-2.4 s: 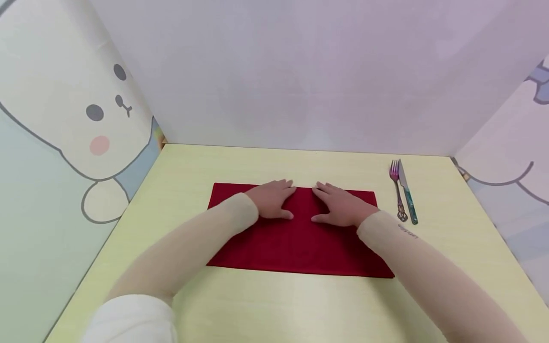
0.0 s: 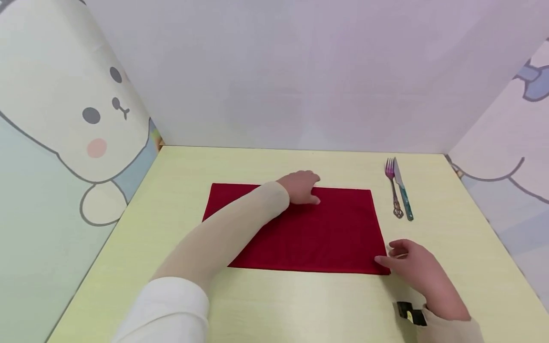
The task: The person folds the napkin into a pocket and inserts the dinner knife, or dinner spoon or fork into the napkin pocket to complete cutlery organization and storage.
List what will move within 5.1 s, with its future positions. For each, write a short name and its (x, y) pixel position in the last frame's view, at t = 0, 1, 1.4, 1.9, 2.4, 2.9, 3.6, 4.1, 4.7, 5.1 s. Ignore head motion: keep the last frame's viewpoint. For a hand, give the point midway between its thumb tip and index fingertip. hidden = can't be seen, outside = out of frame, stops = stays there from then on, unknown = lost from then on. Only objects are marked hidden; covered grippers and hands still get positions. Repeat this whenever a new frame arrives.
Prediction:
left hand: (321, 191) (358, 191) (364, 192) (364, 189) (363, 188) (376, 188) (385, 199) (380, 189) (379, 179) (377, 174)

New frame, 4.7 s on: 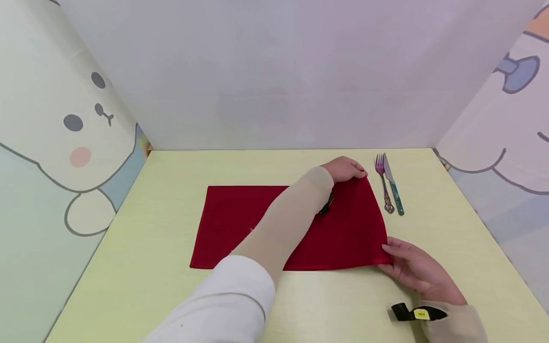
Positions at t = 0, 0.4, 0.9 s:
left hand: (369, 176) (366, 170) (339, 161)
right hand: (383, 248) (385, 242) (367, 227)

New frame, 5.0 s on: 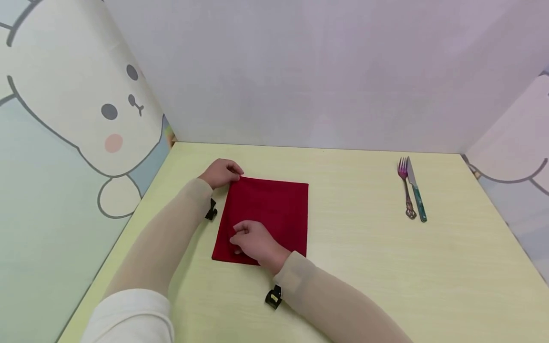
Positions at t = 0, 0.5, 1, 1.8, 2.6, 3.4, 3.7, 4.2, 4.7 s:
left hand: (239, 176) (231, 182) (230, 183) (232, 183) (233, 185) (233, 186) (232, 186) (233, 185) (248, 201)
right hand: (228, 237) (225, 241) (221, 245) (217, 265) (208, 269) (208, 271) (216, 268) (258, 252) (288, 215)

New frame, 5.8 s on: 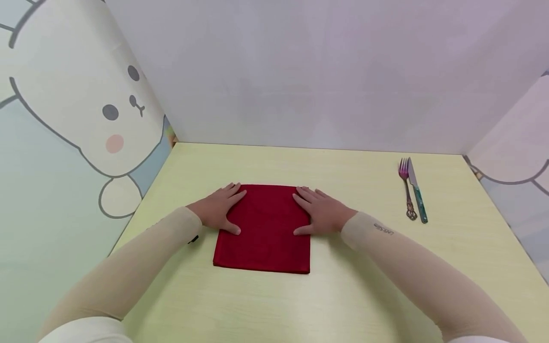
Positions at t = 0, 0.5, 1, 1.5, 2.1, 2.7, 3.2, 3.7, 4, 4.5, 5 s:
red cloth napkin: (265, 228) (265, 228) (265, 228) (265, 228) (265, 228) (265, 228) (265, 228) (266, 226) (267, 226) (269, 226) (288, 225)

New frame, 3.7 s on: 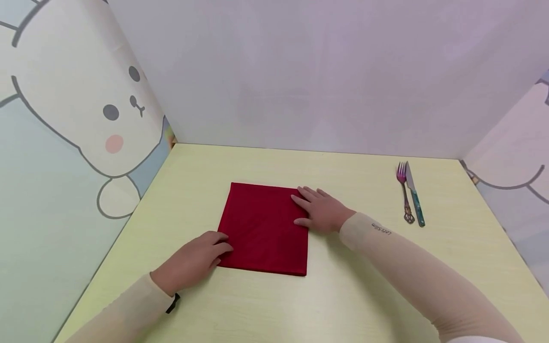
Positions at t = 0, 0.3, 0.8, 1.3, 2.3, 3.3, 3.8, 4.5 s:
red cloth napkin: (265, 228) (266, 228) (268, 228) (287, 227) (297, 223) stops
left hand: (222, 258) (225, 259) (227, 259) (248, 259) (268, 201) unknown
right hand: (294, 211) (292, 215) (293, 216) (313, 214) (336, 241) (338, 286) (345, 269) (339, 216)

